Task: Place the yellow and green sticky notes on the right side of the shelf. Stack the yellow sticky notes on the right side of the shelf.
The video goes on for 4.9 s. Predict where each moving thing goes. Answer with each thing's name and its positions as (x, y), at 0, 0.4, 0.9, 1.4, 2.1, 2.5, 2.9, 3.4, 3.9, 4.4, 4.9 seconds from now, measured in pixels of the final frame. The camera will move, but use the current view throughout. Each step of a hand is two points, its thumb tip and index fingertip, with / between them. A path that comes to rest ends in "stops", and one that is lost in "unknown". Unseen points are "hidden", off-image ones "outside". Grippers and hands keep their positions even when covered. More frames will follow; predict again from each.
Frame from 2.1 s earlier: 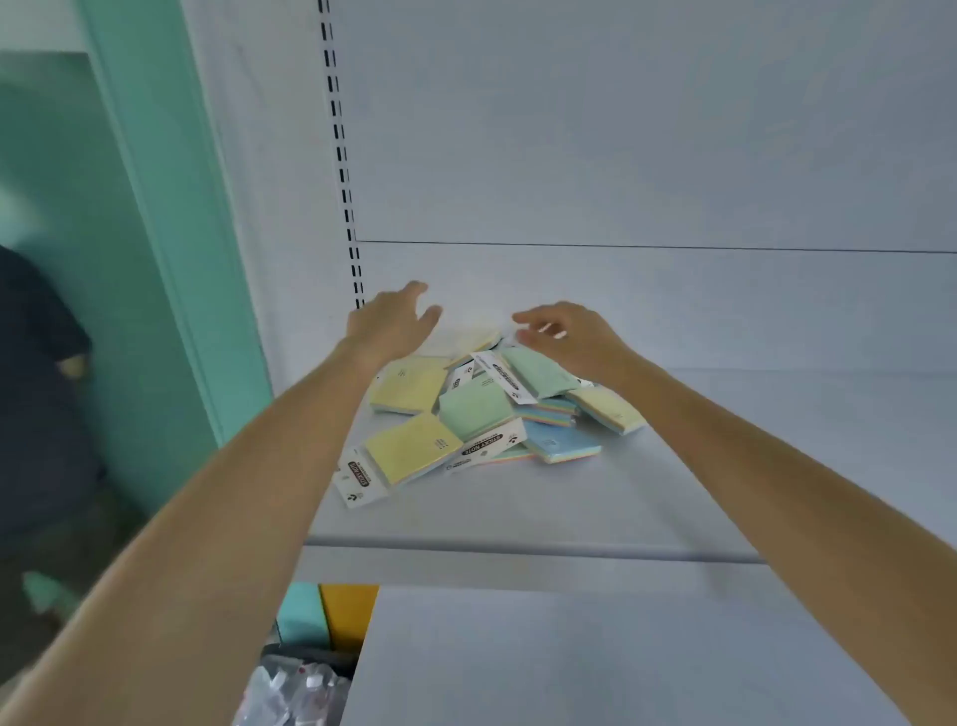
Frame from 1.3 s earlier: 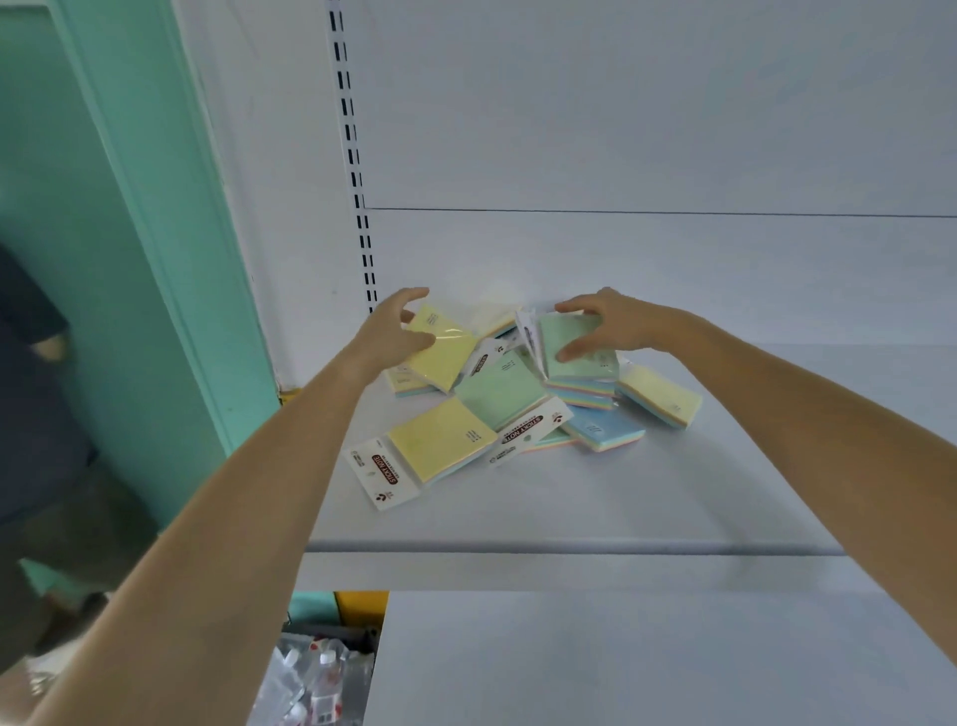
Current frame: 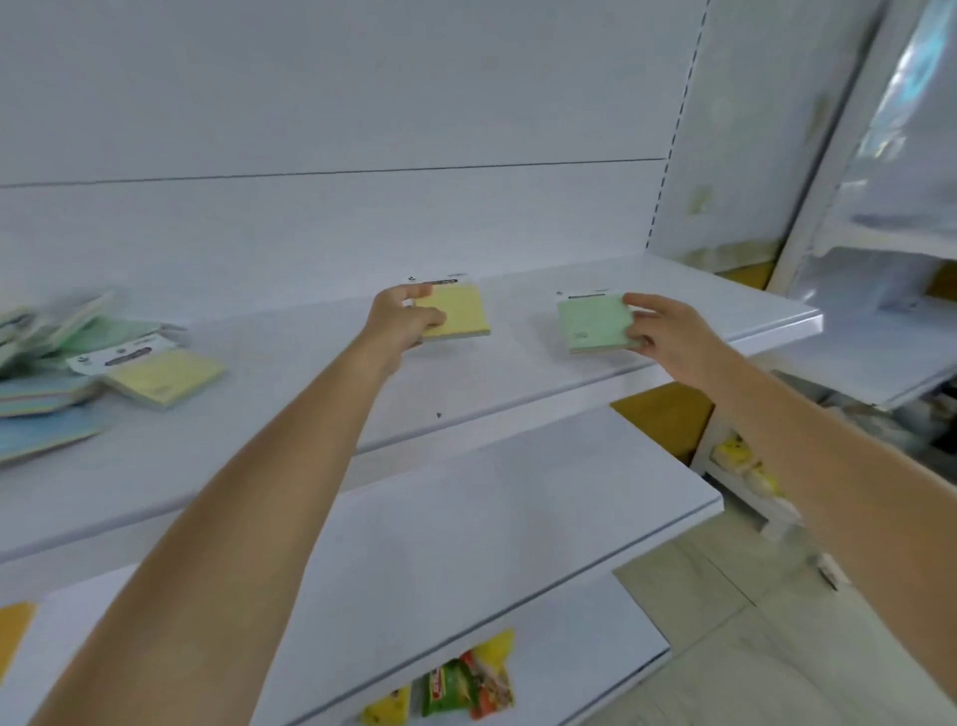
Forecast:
yellow sticky note pack: (453, 308) (580, 261) (598, 268) (603, 273) (600, 272) (591, 273) (583, 274) stops
green sticky note pack: (595, 320) (685, 295) (677, 261) (642, 269) (647, 264) stops
yellow sticky note pack: (158, 373) (158, 373) (158, 373) (158, 373) (158, 373) (158, 373) (158, 373) (158, 373) (170, 363) (200, 355) (301, 337)
yellow sticky note pack: hidden hidden hidden hidden hidden hidden hidden hidden hidden outside (98, 232)
left hand: (445, 314)/(436, 286) (574, 267)/(562, 246) (595, 270)/(578, 255) (606, 272)/(587, 275) (611, 282)/(586, 272) (532, 234)/(507, 214) (232, 277)/(196, 249) outside outside outside (83, 222)/(96, 209)
right hand: (623, 330)/(614, 302) (716, 303)/(709, 279) (710, 261)/(698, 248) (673, 258)/(661, 254) (661, 264)/(656, 258) (586, 271)/(567, 249) (380, 337)/(350, 314) (151, 376)/(157, 333) (164, 359)/(154, 331) (227, 360)/(199, 332) (334, 333)/(304, 304)

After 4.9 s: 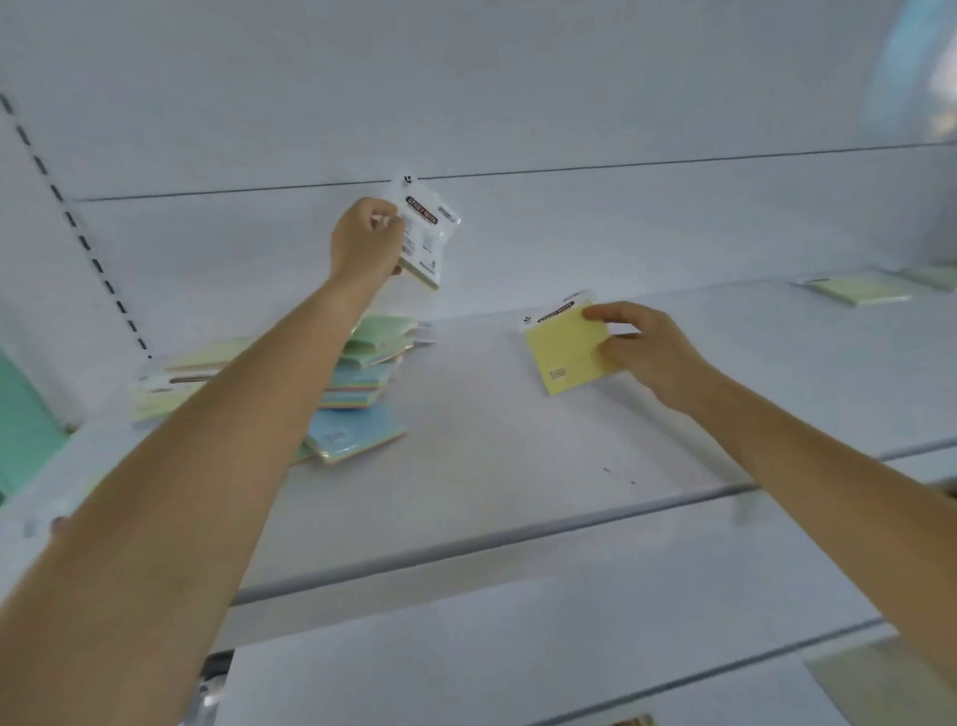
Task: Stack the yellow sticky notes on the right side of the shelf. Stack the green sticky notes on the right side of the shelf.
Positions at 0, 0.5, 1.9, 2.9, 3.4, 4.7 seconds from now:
yellow sticky note pack: (570, 349) (906, 337) (854, 287) hidden hidden hidden
yellow sticky note pack: (422, 233) (735, 247) (769, 294) (867, 279) stops
left hand: (393, 222)/(396, 209) (705, 248)/(704, 219) (785, 292)/(751, 270) (895, 292)/(852, 270) (843, 267)/(808, 246) (300, 325)/(291, 300)
right hand: (610, 347)/(581, 314) outside/(937, 306) (876, 278)/(867, 269) (929, 309)/(906, 298) (947, 287)/(935, 238) (400, 324)/(406, 316)

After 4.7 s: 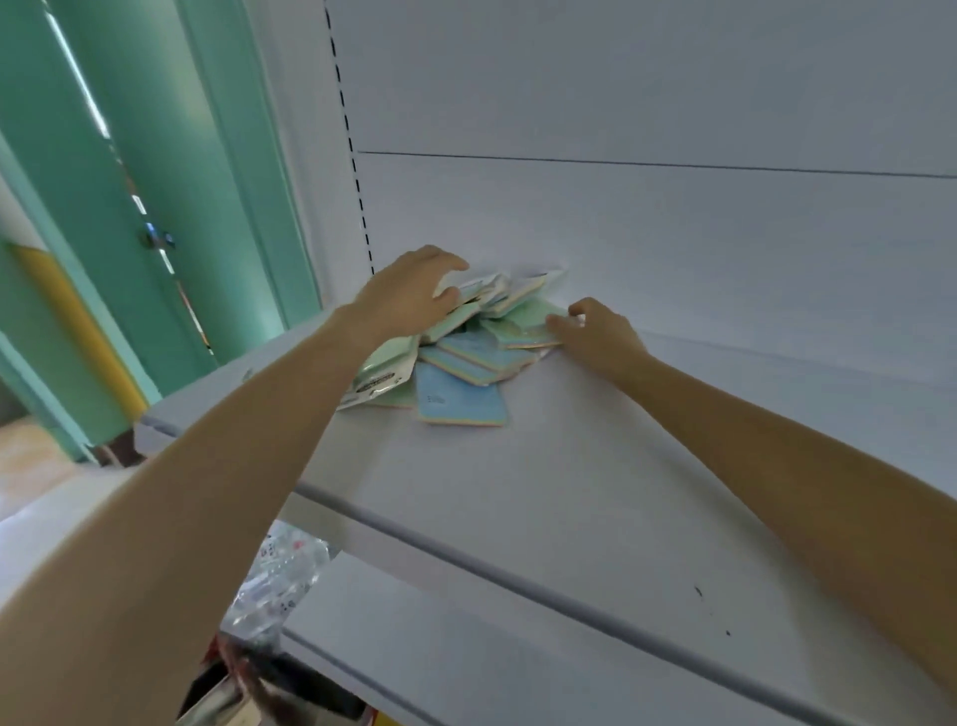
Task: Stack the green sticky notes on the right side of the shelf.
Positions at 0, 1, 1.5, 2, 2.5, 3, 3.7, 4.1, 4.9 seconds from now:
green sticky note pack: (532, 314) (679, 335) (836, 396) outside outside outside hidden hidden hidden
green sticky note pack: hidden (605, 284) (701, 323) outside outside outside outside outside outside
left hand: (455, 288)/(461, 264) (583, 255)/(588, 262) (665, 290)/(708, 276) outside outside outside outside outside outside
right hand: (551, 314)/(568, 309) (725, 349)/(723, 306) (913, 420)/(908, 357) outside unknown

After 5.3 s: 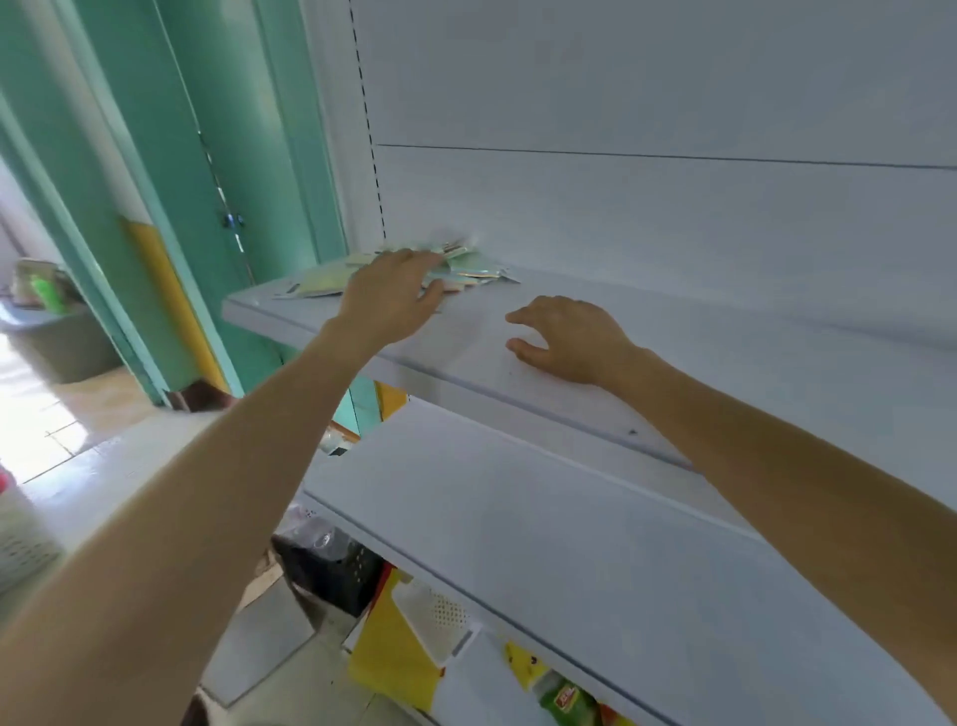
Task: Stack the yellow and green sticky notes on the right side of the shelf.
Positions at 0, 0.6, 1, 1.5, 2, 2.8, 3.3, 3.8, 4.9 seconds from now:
green sticky note pack: (453, 252) (453, 252) (475, 262) (487, 263) (493, 243) (887, 363) outside outside outside
yellow sticky note pack: hidden hidden hidden (411, 220) (400, 193) (751, 276) outside outside outside
left hand: (437, 275)/(436, 253) (391, 239)/(395, 232) (434, 239)/(431, 245) (425, 228)/(426, 235) (398, 204)/(416, 182) (729, 278)/(760, 252) outside outside outside
right hand: (509, 338)/(505, 312) (449, 258)/(484, 267) (490, 281)/(504, 257) (493, 277)/(518, 258) (522, 262)/(522, 237) outside outside outside outside

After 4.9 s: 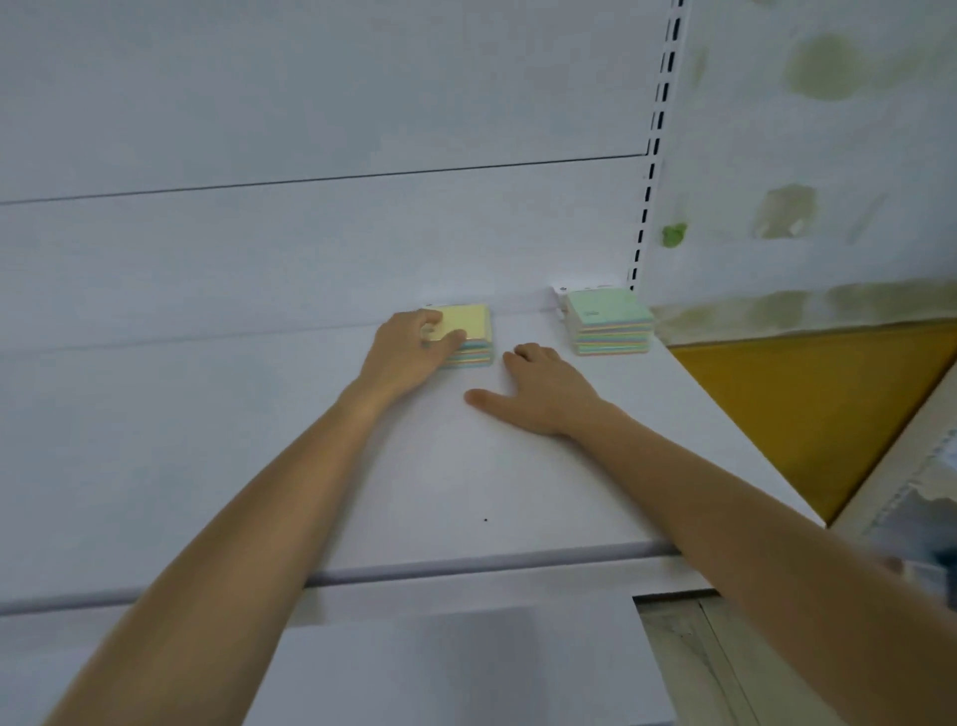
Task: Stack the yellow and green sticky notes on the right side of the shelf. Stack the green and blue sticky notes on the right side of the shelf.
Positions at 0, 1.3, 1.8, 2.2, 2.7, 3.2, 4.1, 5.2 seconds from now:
blue sticky note pack: outside outside outside outside outside outside (305, 359) (308, 357)
green sticky note pack: hidden hidden hidden hidden outside outside (122, 356) (343, 263)
left hand: (461, 329)/(439, 314) outside outside outside outside outside (146, 353)/(170, 321) (351, 266)/(356, 234)
right hand: (468, 392)/(506, 369) outside outside outside outside outside (330, 366)/(339, 338) (457, 360)/(490, 338)

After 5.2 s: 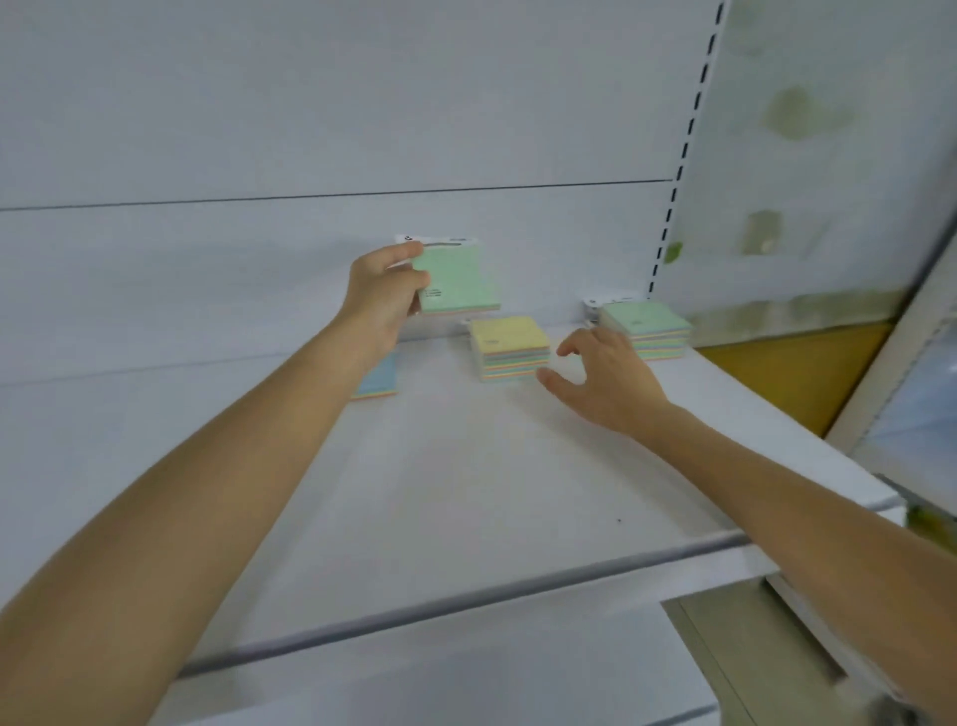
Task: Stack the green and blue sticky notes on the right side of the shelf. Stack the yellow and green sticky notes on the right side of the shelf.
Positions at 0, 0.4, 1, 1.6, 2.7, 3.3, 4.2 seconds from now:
green sticky note pack: (455, 277) (663, 286) (688, 308) (665, 317) hidden hidden hidden
left hand: (426, 281)/(425, 249) (612, 281)/(602, 264) (668, 318)/(634, 300) (410, 286)/(394, 267) outside outside outside
right hand: (539, 371)/(559, 349) (570, 401)/(592, 373) (572, 397)/(591, 363) (473, 345)/(471, 304) outside outside outside

